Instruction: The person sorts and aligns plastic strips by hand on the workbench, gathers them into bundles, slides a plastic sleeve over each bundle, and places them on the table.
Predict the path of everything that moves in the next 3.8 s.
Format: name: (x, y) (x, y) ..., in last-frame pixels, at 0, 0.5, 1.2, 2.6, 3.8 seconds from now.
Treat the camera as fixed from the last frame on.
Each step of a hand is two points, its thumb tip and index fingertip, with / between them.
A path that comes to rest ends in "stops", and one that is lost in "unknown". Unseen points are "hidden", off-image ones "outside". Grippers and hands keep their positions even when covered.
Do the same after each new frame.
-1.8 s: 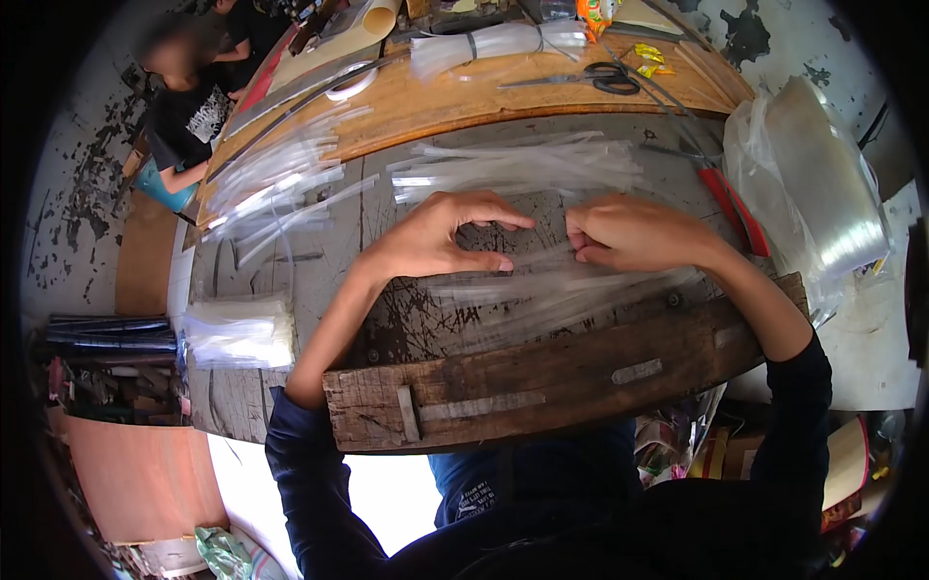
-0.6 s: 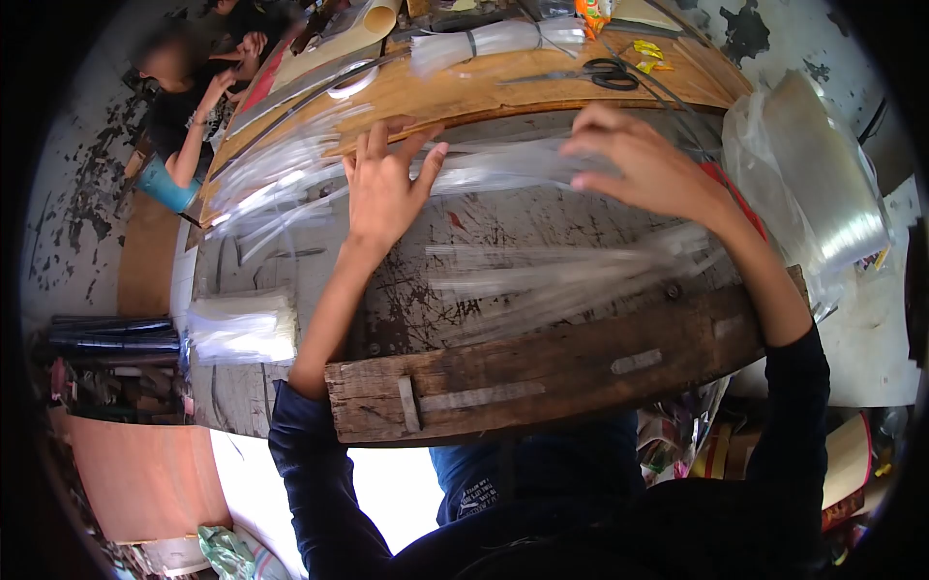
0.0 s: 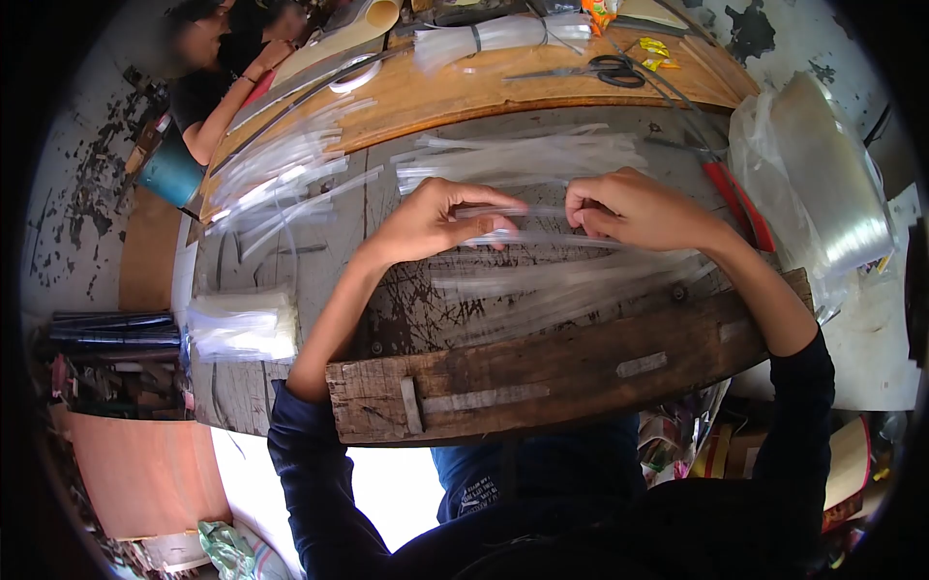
clear plastic strip: (543, 213) (537, 218) (513, 145) hidden hidden
left hand: (503, 222)/(521, 210) (489, 225)/(514, 201) (426, 140)/(435, 116) (485, 213)/(499, 200) (467, 192)/(464, 136)
right hand: (583, 224)/(586, 223) (573, 233)/(585, 229) (607, 139)/(609, 121) (577, 228)/(583, 216) (553, 186)/(542, 142)

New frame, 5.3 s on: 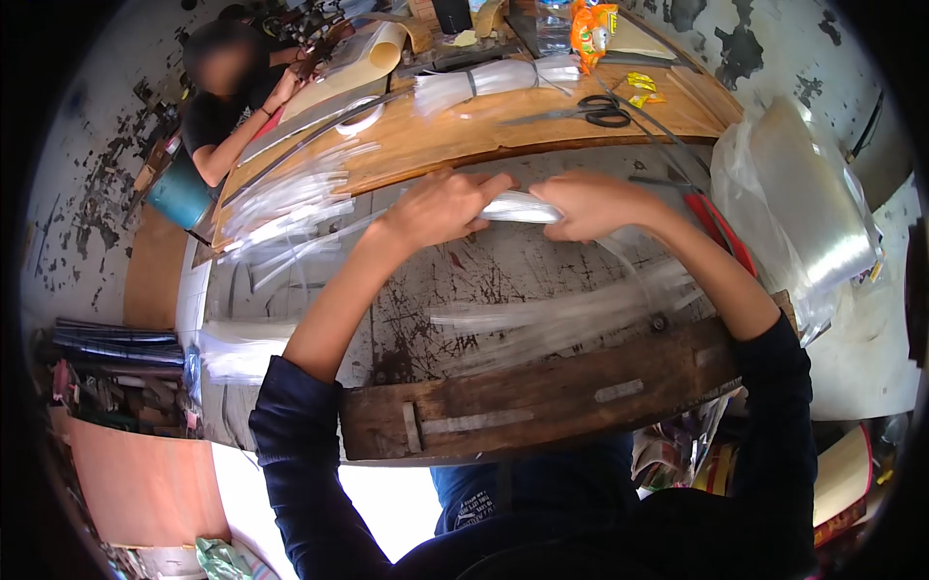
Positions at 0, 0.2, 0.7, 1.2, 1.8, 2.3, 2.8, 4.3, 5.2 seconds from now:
bundle of clear plastic strips: (517, 207) (509, 202) (524, 196) (534, 181) (453, 72) (497, 74) (481, 78) (507, 68) (506, 62)
left hand: (478, 224)/(505, 182) (457, 208)/(478, 172) (578, 234)/(592, 281) (516, 131)/(543, 152) (480, 20)/(465, 19) (519, 12)/(500, 13) (493, 23)/(480, 12) (543, 43)/(517, 35) (553, 38)/(534, 36)
right hand: (553, 234)/(553, 218) (541, 239)/(549, 236) (535, 225)/(555, 229) (593, 200)/(584, 175) (467, 185)/(478, 176) (493, 188)/(515, 192) (508, 204)/(504, 135) (483, 174)/(489, 162) (490, 160)/(500, 136)

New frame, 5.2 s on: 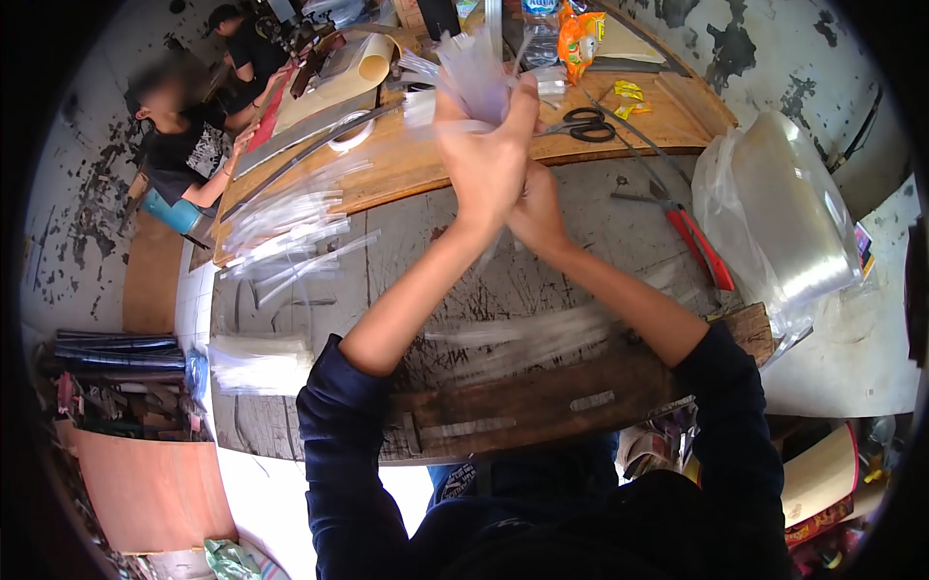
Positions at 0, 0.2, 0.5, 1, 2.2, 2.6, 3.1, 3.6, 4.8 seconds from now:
bundle of clear plastic strips: (486, 110) (458, 111) (466, 162) (479, 226) (504, 211) stops
left hand: (532, 85)/(514, 79) (461, 62)/(477, 80) (408, 133)/(423, 138) (393, 227)/(385, 195) (461, 258)/(452, 202) (451, 218)/(432, 177) (361, 186)/(392, 168) (371, 195)/(404, 173) (408, 198)/(412, 168)
right hand: (475, 190)/(485, 165) (481, 178)/(488, 158) (518, 177)/(533, 153) (544, 253)/(541, 199) (659, 169)/(659, 160) (592, 156)/(600, 174) (637, 214)/(648, 188) (645, 225)/(640, 216) (614, 98)/(594, 76)

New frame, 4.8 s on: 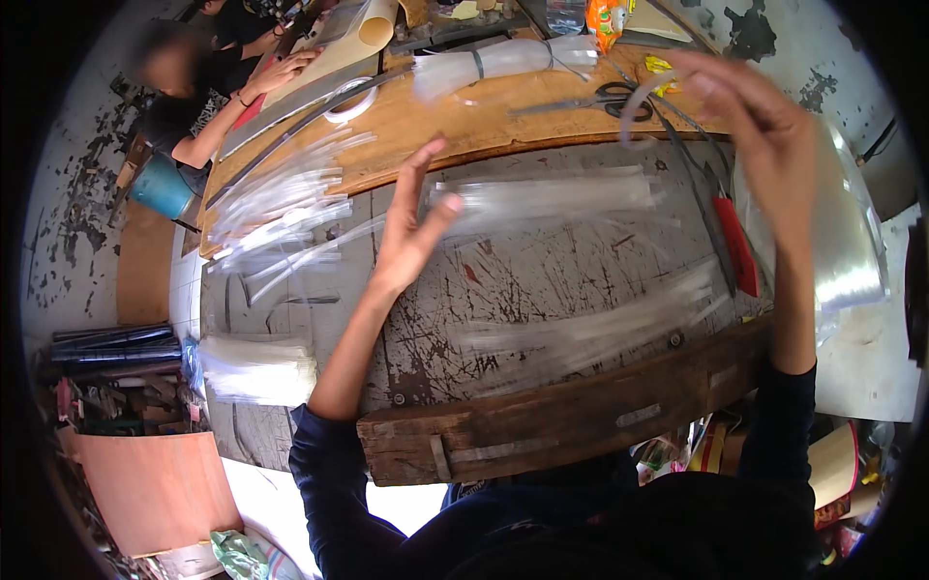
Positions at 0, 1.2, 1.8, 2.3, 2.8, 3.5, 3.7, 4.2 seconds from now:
left hand: (429, 180)/(429, 141) (432, 163)/(428, 151) (426, 163)/(444, 151) (411, 162)/(444, 158) (409, 159)/(444, 156) (387, 162)/(438, 160) (398, 160)/(439, 160) (488, 244)/(467, 159)
right hand: (704, 82)/(678, 51) (684, 180)/(672, 169) (662, 178)/(661, 180) (660, 182)/(660, 181) (653, 180)/(652, 177) (647, 132)/(646, 154) (635, 144)/(647, 157) (695, 251)/(704, 222)

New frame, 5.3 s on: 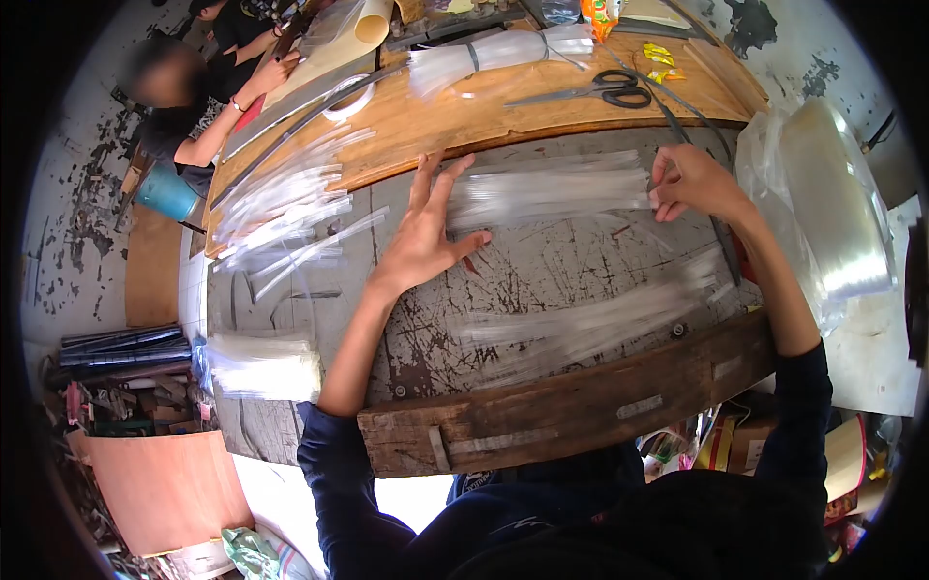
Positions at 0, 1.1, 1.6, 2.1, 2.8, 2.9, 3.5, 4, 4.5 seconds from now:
bundle of clear plastic strips: (546, 191) (541, 191) (545, 195) (552, 214) (298, 281) (257, 308) (249, 355) (261, 354) (261, 358)
left hand: (484, 238)/(469, 159) (473, 239)/(461, 167) (480, 223)/(478, 179) (468, 234)/(468, 210) (232, 303)/(230, 281) (205, 330)/(203, 305) (214, 371)/(198, 336) (181, 351)/(192, 326) (175, 349)/(202, 322)
right hand: (655, 193)/(659, 190) (648, 221)/(629, 138) (624, 205)/(622, 174) (636, 216)/(633, 196) (389, 294)/(407, 267) (336, 320)/(349, 304) (287, 365)/(291, 335) (298, 408)/(315, 342) (304, 391)/(308, 328)

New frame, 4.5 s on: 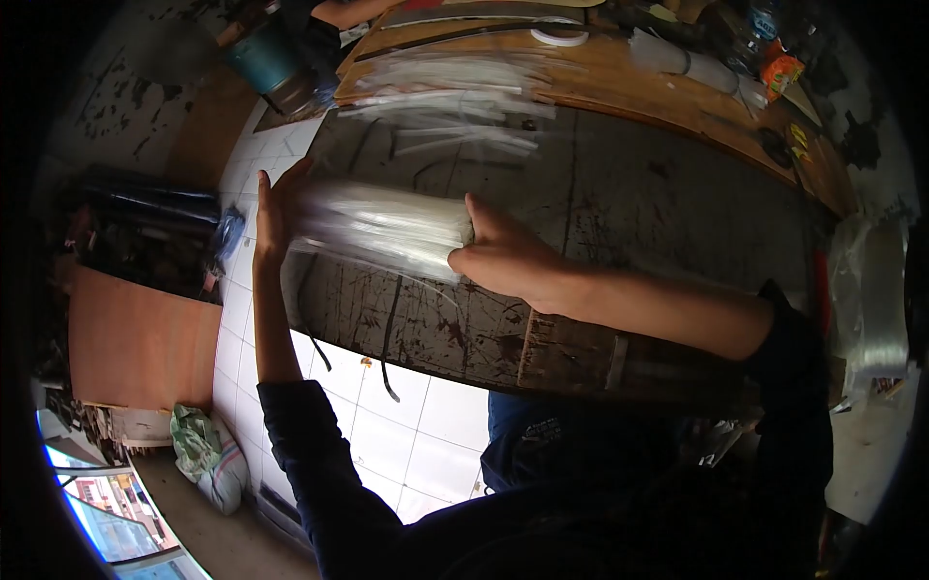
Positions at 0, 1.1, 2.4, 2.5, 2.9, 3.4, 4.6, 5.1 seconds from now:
clear plastic strip: hidden hidden (712, 263) (705, 256) (709, 233) (704, 213) stops
left hand: (261, 170)/(304, 159) (294, 250)/(271, 203) (670, 251)/(686, 227) (679, 246)/(692, 220) (669, 239)/(692, 207) (661, 195)/(677, 158) (662, 215)/(683, 191) (653, 199)/(676, 176)
right hand: (457, 262)/(474, 202) (528, 170)/(503, 151) (736, 273)/(736, 273) (735, 257)/(731, 259) (741, 233)/(736, 240) (747, 205)/(741, 195) (744, 222)/(747, 220) (751, 228)/(754, 203)

